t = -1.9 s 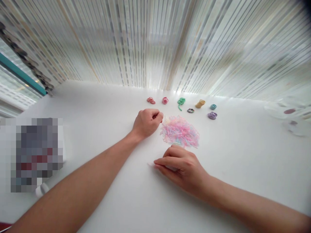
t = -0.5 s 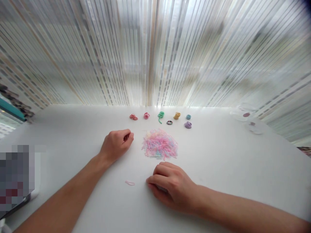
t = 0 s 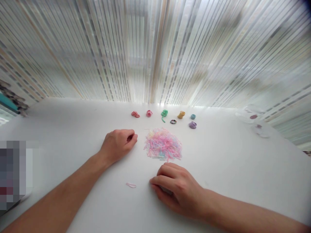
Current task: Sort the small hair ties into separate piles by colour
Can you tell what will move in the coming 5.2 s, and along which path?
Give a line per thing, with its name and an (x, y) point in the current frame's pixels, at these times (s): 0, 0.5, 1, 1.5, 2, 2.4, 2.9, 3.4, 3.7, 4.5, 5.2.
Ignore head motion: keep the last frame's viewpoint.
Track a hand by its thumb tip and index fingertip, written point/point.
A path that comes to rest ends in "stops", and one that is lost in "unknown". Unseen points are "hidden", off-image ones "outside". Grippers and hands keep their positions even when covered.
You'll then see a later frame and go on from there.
right hand: (156, 186)/(151, 188) (155, 186)/(151, 188) (156, 186)/(152, 189) (156, 185)/(152, 188) (155, 185)/(151, 187) (157, 186)/(152, 188) (158, 181)/(153, 183) (167, 150)/(161, 150) (166, 151)/(158, 151) (168, 148)/(166, 149) (168, 149)/(165, 150)

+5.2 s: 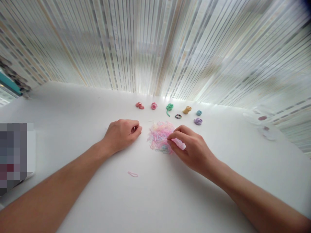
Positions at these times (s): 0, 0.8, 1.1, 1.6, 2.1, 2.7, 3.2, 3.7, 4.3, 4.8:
right hand: (172, 142)/(169, 143) (160, 172)/(157, 178) (161, 172)/(156, 176) (164, 171)/(164, 177) (170, 177)/(176, 183) (170, 176)/(181, 183) (170, 176)/(181, 183) (169, 175)/(180, 184) (166, 166)/(164, 170) (165, 151)/(159, 151)

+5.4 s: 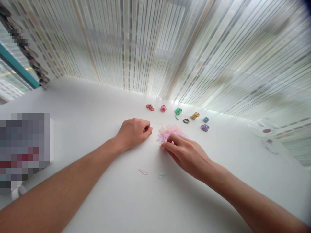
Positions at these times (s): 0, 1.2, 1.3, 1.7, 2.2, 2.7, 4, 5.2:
small pale cream hair tie: hidden (193, 149) (195, 153) (186, 173) (180, 176) (179, 177) stops
right hand: (168, 148)/(164, 150) (194, 147)/(196, 154) (197, 152)/(200, 160) (192, 175)/(191, 178) (188, 178)/(186, 182) (188, 180)/(183, 180) (208, 136)/(205, 137) (195, 129)/(195, 133)

